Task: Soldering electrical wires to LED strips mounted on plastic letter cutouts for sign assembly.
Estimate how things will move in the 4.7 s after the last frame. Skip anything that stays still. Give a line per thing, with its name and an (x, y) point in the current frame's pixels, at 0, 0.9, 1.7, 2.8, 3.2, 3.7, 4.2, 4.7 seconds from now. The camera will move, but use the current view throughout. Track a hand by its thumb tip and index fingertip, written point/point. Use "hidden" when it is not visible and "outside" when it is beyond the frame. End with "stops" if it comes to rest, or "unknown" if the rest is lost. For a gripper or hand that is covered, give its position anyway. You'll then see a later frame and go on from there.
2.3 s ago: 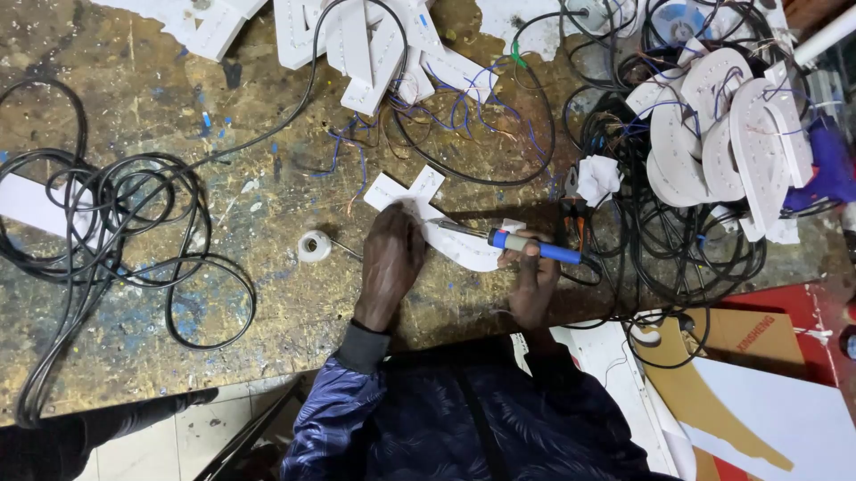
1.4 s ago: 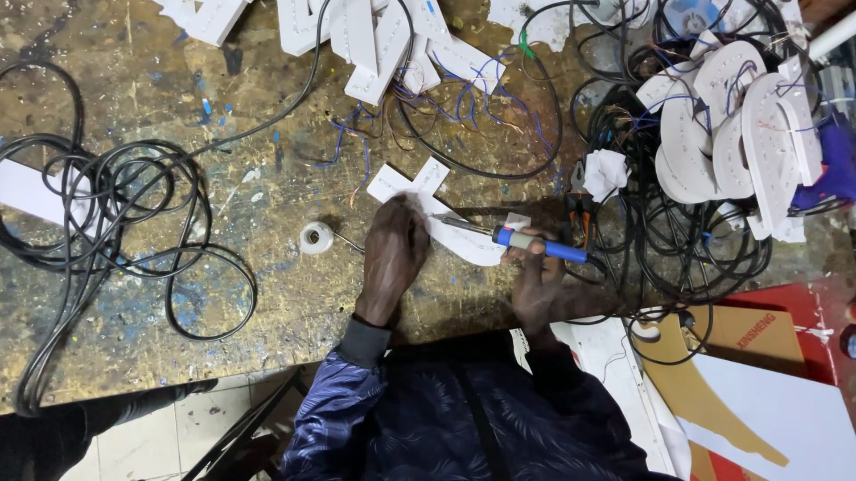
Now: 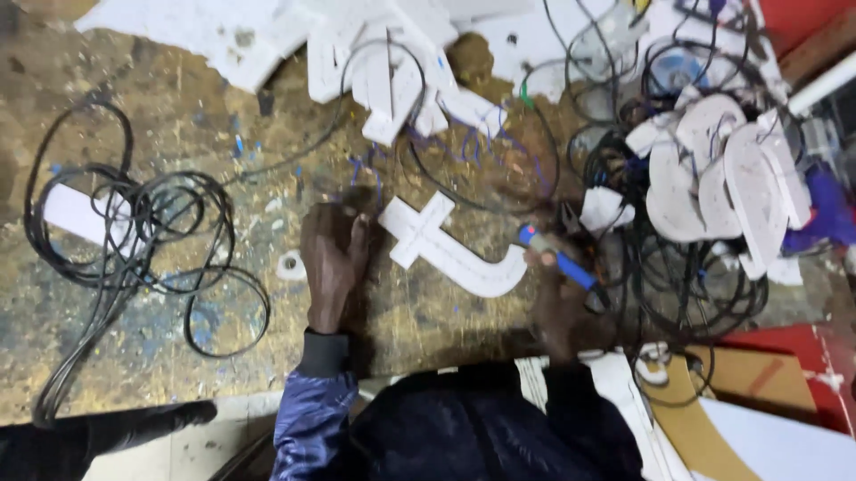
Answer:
blue soldering iron: (546, 249) (544, 251) (528, 270) (516, 278) (517, 279) (514, 279) (516, 281) (524, 277)
short blue wire: hidden (322, 144) (424, 241) (371, 232) stops
left hand: (365, 218)/(351, 216) (305, 143)/(304, 151) (428, 247)/(444, 235) (427, 245)/(440, 239) stops
right hand: (544, 255)/(542, 249) (562, 259)/(556, 244) (546, 276)/(538, 262) (533, 286)/(524, 270) (533, 287)/(524, 271) (529, 289)/(521, 272) (531, 290)/(522, 274) (542, 285)/(532, 269)

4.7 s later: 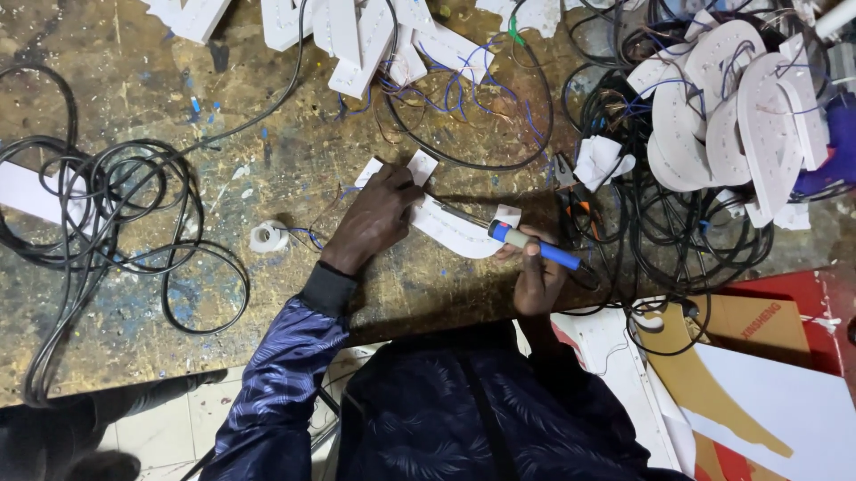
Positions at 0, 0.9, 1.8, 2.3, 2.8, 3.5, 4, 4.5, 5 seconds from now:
blue soldering iron: (515, 238) (560, 203) (545, 215) (551, 217) (553, 211) (592, 210) (560, 198) (536, 225) (523, 245)
white letter t cutout: (439, 223) (439, 223) (439, 223) (441, 223) (451, 211) stops
short blue wire: (348, 192) hidden hidden hidden hidden (411, 210) (411, 210) hidden hidden
short thin dark wire: hidden hidden hidden hidden hidden hidden (392, 92) (430, 204) (430, 210)
left hand: (411, 213)/(424, 202) (411, 212)/(423, 201) (418, 209)/(423, 201) (410, 218)/(429, 191) (436, 233)/(438, 187) (427, 105)/(426, 108) (397, 104)/(399, 107) (423, 220)/(436, 211) (429, 219)/(434, 212)
right hand: (533, 246)/(523, 228) (576, 207)/(573, 195) (562, 218)/(552, 206) (568, 226)/(563, 209) (568, 220)/(565, 203) (608, 220)/(603, 203) (575, 207)/(568, 190) (553, 236)/(545, 217) (541, 250)/(530, 236)

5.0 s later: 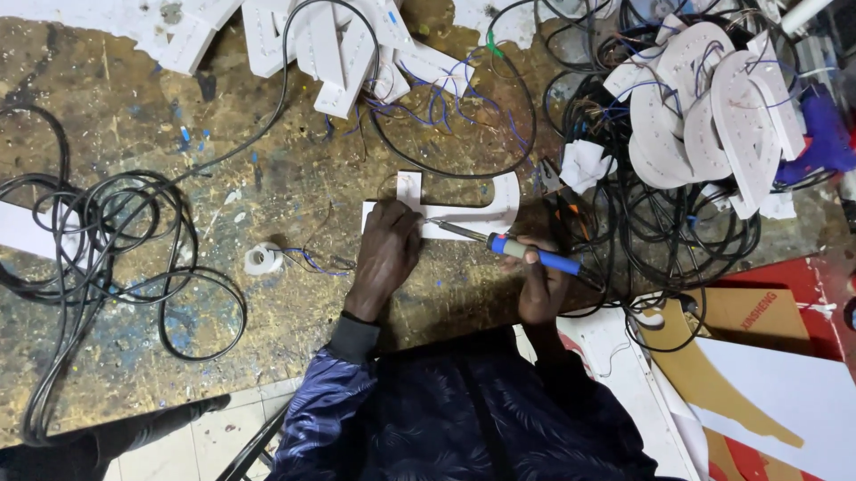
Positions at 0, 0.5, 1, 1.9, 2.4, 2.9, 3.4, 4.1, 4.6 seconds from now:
blue soldering iron: (514, 249) (513, 250) (514, 250) (519, 247) (523, 244) (522, 246) (523, 245) (532, 236) (526, 229)
left hand: (420, 229)/(424, 222) (416, 232)/(422, 225) (416, 234)/(424, 225) (419, 237)/(425, 226) (421, 240)/(424, 228) (420, 238)/(421, 229) (421, 234)/(425, 227) (421, 242)/(427, 224) (411, 250)/(402, 209)
right hand: (532, 252)/(521, 240) (527, 253)/(518, 242) (530, 255)/(520, 243) (534, 253)/(524, 240) (542, 249)/(534, 239) (542, 250)/(530, 238) (542, 249)/(531, 237) (553, 239)/(538, 228) (548, 230)/(530, 230)

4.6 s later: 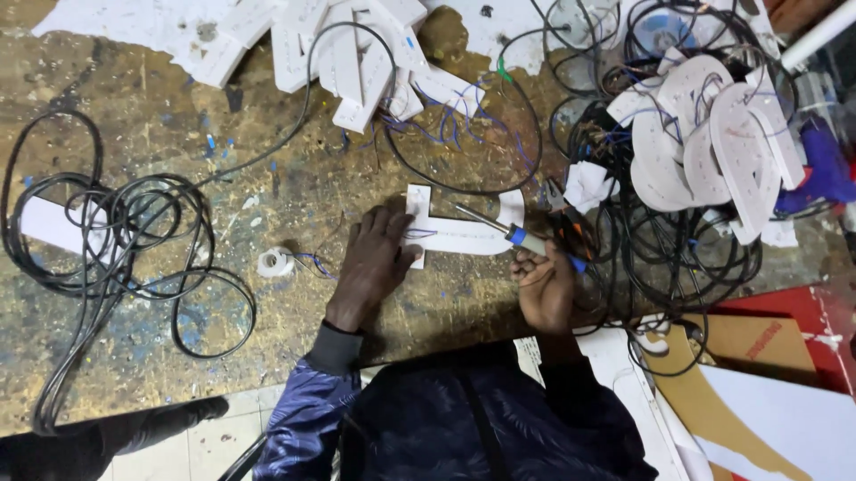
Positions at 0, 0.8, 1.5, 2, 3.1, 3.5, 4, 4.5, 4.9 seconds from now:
blue soldering iron: (531, 243) (521, 242) (553, 237) (573, 236) (550, 204) (587, 197) (555, 176) (547, 115) (522, 79)
white letter t cutout: (451, 235) (451, 237) (442, 232) (501, 203) (752, 118) stops
short blue wire: (417, 231) (412, 233) (401, 230) (444, 205) (738, 108) (727, 112) stops
short thin dark wire: (417, 237) (412, 240) (401, 238) (448, 216) hidden hidden hidden hidden hidden
left hand: (418, 257)/(411, 218) (421, 277)/(398, 209) (420, 278)/(391, 224) (469, 261)/(425, 206) (742, 175)/(747, 81) (610, 205)/(593, 159) (470, 166)/(467, 166) (476, 87)/(468, 72) (443, 18)/outside
right hand: (552, 244)/(534, 244) (535, 247)/(528, 234) (575, 247)/(556, 231) (577, 242)/(574, 230) (554, 235)/(549, 225) (597, 210)/(587, 185) (572, 189)/(562, 168) (554, 136)/(553, 113) (523, 95)/(522, 73)

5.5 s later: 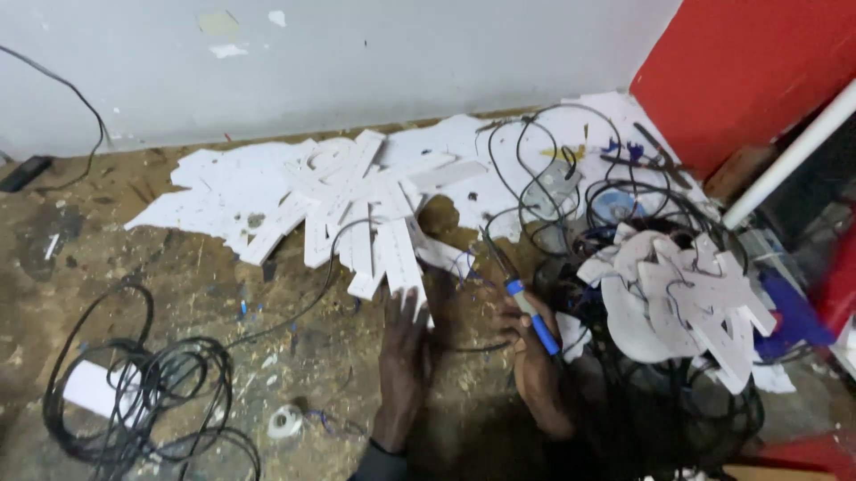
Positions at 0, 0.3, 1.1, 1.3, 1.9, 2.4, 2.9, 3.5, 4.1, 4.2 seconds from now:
blue soldering iron: (523, 303) (502, 348) (453, 382) (451, 386) (448, 387) (433, 384) (484, 372) (461, 387) stops
white rectangular letter cutout: (404, 271) (411, 349) (410, 391) (410, 391) (410, 391) (400, 397) (410, 394) stops
left hand: (425, 334)/(425, 303) (442, 407)/(438, 376) (445, 450)/(446, 434) (391, 453)/(381, 434) (366, 395)/(366, 387) (375, 374)/(380, 365) (368, 394)/(368, 386) (366, 398)/(363, 396) stops
right hand: (525, 321)/(522, 295) (504, 367)/(500, 339) (453, 398)/(449, 375) (451, 403)/(447, 379) (451, 404)/(447, 375) (431, 404)/(430, 379) (500, 378)/(498, 361) (474, 389)/(464, 381) stops

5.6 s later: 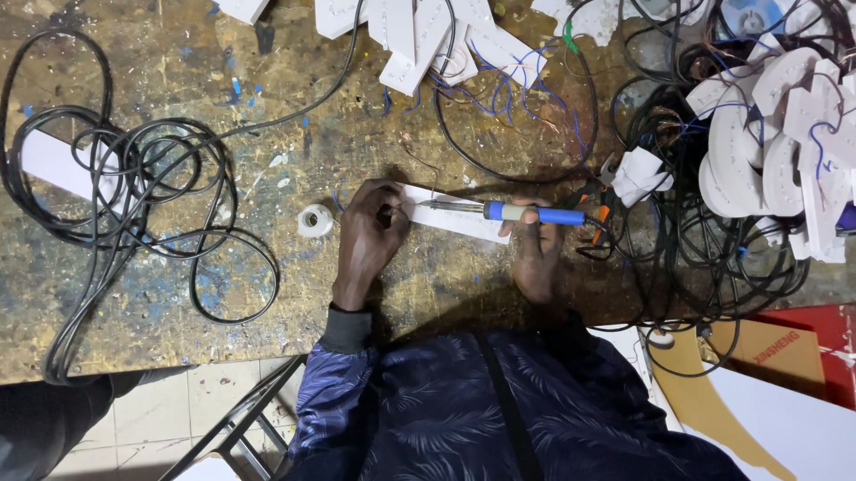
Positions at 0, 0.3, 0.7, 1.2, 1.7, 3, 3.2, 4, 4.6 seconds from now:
blue soldering iron: (512, 212) (513, 213) (514, 212) (524, 208) (540, 196) (515, 220) stops
right hand: (533, 214)/(517, 202) (534, 216)/(518, 202) (534, 214)/(518, 200) (548, 210)/(529, 196) (561, 201)/(544, 185) (535, 222)/(521, 206) (535, 225)/(519, 209) (534, 222)/(516, 206) (540, 220)/(523, 204)

